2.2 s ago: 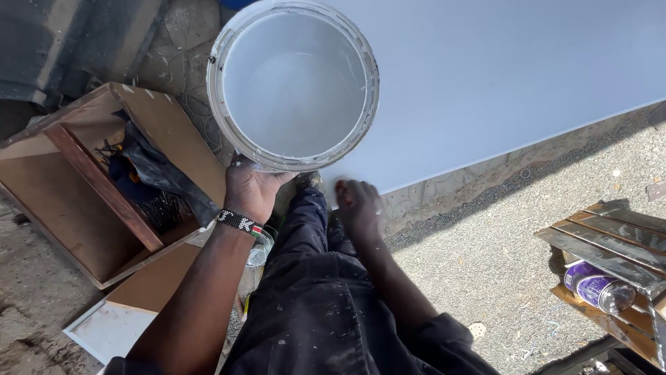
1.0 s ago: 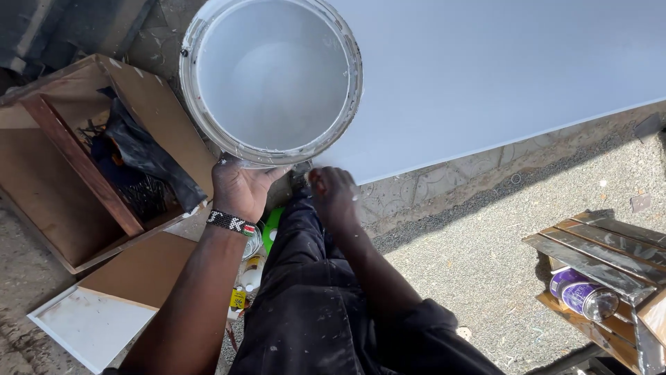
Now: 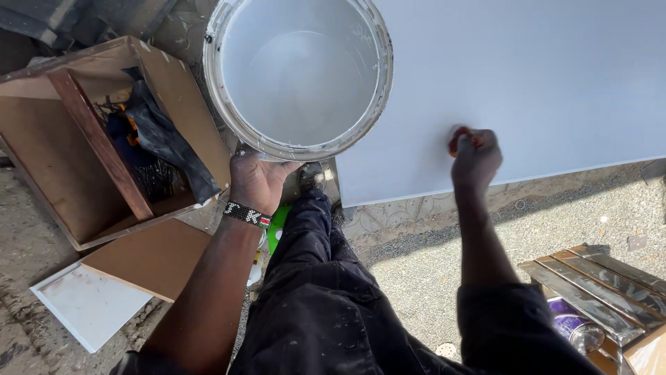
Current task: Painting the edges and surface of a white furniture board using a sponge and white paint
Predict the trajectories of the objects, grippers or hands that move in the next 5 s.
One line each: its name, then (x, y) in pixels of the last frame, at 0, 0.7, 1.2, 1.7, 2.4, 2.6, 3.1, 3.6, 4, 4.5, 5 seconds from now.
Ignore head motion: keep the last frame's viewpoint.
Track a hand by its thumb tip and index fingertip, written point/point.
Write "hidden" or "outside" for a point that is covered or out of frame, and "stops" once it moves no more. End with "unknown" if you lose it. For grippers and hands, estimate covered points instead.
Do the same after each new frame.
open can of white paint: (299, 69) (248, 63) (250, 109) (214, 144) (267, 175) (308, 183) (381, 220) (413, 267) (405, 276) (409, 284) (404, 277)
orange paint-soaked sponge: (460, 141) (367, 50) outside (347, 81) (426, 240) (455, 260) (494, 354) (428, 346) (405, 309) (392, 286) (418, 324)
left hand: (265, 132)/(270, 115) (230, 133)/(235, 110) (241, 174)/(237, 162) (226, 210)/(203, 197) (273, 241)/(263, 228) (286, 249)/(275, 237) (316, 245)/(313, 213) (355, 278)/(356, 216) (344, 279)/(349, 224) (345, 285)/(353, 231) (349, 292)/(348, 228)
right hand: (462, 135)/(461, 144) (338, 152)/(333, 143) outside (308, 145)/(317, 143) (432, 247)/(425, 226) (471, 261)/(452, 254) (507, 369)/(513, 319) (433, 360)/(434, 325) (413, 319)/(414, 296) (397, 295)/(401, 274) (437, 325)/(428, 307)

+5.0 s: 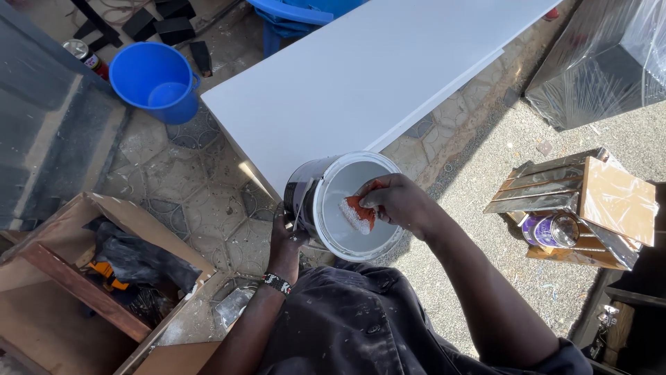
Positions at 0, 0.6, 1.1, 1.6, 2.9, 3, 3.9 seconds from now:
open can of white paint: (346, 204) (353, 206) (350, 212) (267, 187) (218, 166) (217, 165) (219, 181)
orange paint-soaked sponge: (359, 213) (366, 222) (382, 234) (382, 189) (271, 244) (302, 219) (293, 217)
left hand: (316, 232)/(295, 198) (328, 225)/(315, 208) (321, 240)/(306, 218) (263, 233)/(260, 216) (227, 213)/(235, 205) (224, 214)/(234, 205) (225, 223)/(234, 214)
right hand: (367, 203)/(358, 199) (374, 218)/(363, 209) (402, 240)/(389, 226) (393, 192)/(383, 195) (272, 250)/(274, 243) (303, 227)/(305, 217) (293, 224)/(290, 216)

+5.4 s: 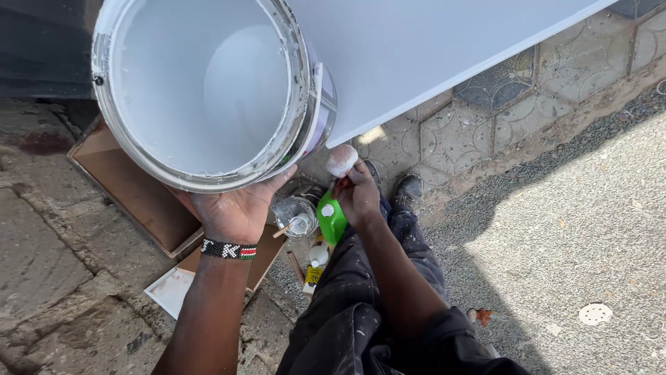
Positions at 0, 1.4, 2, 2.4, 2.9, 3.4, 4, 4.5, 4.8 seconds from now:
open can of white paint: (212, 85) (242, 60) (209, 55) (261, 37) outside outside outside outside outside
orange paint-soaked sponge: (342, 162) (444, 122) (310, 185) (347, 148) (443, 106) (606, 17) outside (487, 79) (503, 71)
left hand: (210, 158)/(231, 129) (233, 138)/(250, 110) (211, 141)/(233, 114) (244, 122)/(269, 101) (337, 51)/(349, 28) outside (408, 7)/outside outside outside
right hand: (346, 169)/(345, 159) (443, 129)/(454, 120) (319, 190)/(316, 180) (351, 147)/(346, 137) (446, 91)/(442, 100) (618, 16)/(612, 18) outside (484, 84)/(497, 82) (501, 83)/(506, 79)

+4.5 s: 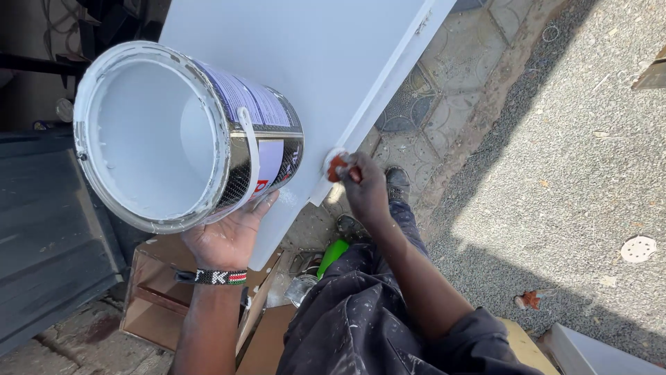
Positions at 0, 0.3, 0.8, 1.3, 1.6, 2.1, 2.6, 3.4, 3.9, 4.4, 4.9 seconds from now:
open can of white paint: (188, 138) (200, 129) (221, 105) (215, 94) (211, 105) (296, 137) (372, 203) (339, 233) (321, 237) (318, 252) (342, 197)
orange paint-soaked sponge: (337, 167) (345, 155) outside (414, 59) (342, 162) (443, 176) (314, 289) (303, 290) (330, 293) (328, 294) (416, 286)
left hand: (203, 197)/(223, 166) (213, 190)/(233, 161) (227, 163)/(245, 131) (226, 161)/(246, 124) (221, 174)/(236, 140) (269, 200)/(258, 170) (305, 227)/(299, 182) (280, 263)/(265, 194) (278, 271)/(259, 215) (270, 284)/(255, 221) (298, 247)/(282, 205)
right hand: (336, 172)/(345, 164) (351, 161)/(350, 159) outside (427, 62)/(424, 56) (349, 160)/(339, 155) (465, 170)/(452, 167) (317, 304)/(316, 272) (290, 294)/(298, 273) (351, 289)/(332, 274) (341, 293)/(325, 273) (411, 273)/(390, 265)

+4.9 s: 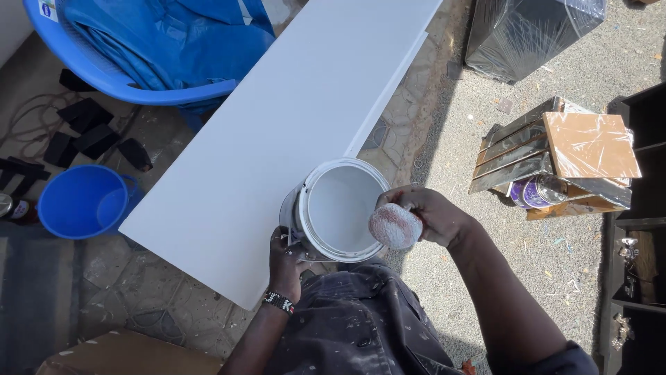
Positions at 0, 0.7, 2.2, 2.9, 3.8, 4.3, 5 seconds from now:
open can of white paint: (336, 211) (285, 140) (279, 112) (284, 133) (296, 123) (270, 156) (350, 211)
orange paint-soaked sponge: (395, 226) (344, 180) (353, 146) (347, 151) (317, 223) (305, 252) (351, 216)
left hand: (308, 248)/(290, 227) (281, 170)/(277, 162) (281, 141)/(281, 138) (283, 159)/(282, 156) (294, 160)/(300, 154) (262, 197)/(258, 184) (317, 240)/(302, 215)
right hand: (392, 219)/(380, 219) (342, 187)/(347, 177) (353, 147)/(354, 143) (346, 156)/(344, 151) (321, 224)/(317, 220) (313, 246)/(306, 243) (354, 220)/(345, 209)

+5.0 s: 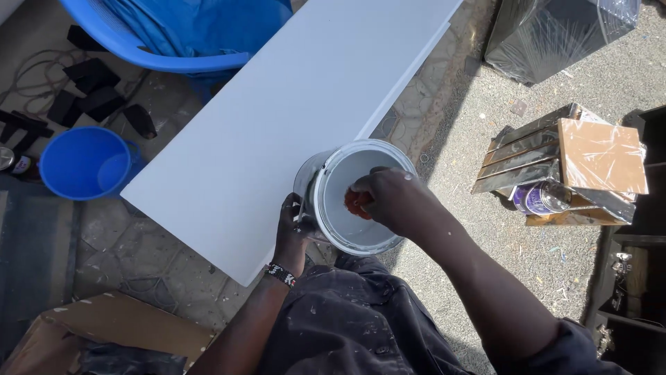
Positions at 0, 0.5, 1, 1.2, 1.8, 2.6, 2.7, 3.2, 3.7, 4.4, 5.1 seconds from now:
open can of white paint: (356, 198) (371, 211) (361, 204) (359, 197) (368, 183) (423, 127) (427, 123) (423, 116) (426, 105) (424, 107) (332, 77)
orange paint-soaked sponge: (358, 202) (361, 213) (378, 206) (373, 212) (383, 196) (420, 122) (421, 119) (446, 103) (465, 91) (462, 114) (392, 114)
left hand: (321, 223)/(307, 197) (331, 231)/(318, 196) (330, 226)/(306, 191) (325, 225)/(298, 193) (335, 206)/(307, 179) (392, 144)/(359, 122) (395, 140)/(361, 120) (397, 134)/(363, 115) (407, 125)/(369, 111) (411, 125)/(373, 107) (332, 103)/(327, 99)
right hand: (361, 207)/(353, 195) (364, 214)/(362, 203) (380, 204)/(375, 208) (381, 206)/(377, 210) (399, 195)/(385, 191) (429, 123)/(416, 116) (429, 120)/(419, 113) (450, 97)/(447, 104) (472, 79)/(468, 83) (467, 102)/(455, 101) (393, 118)/(397, 112)

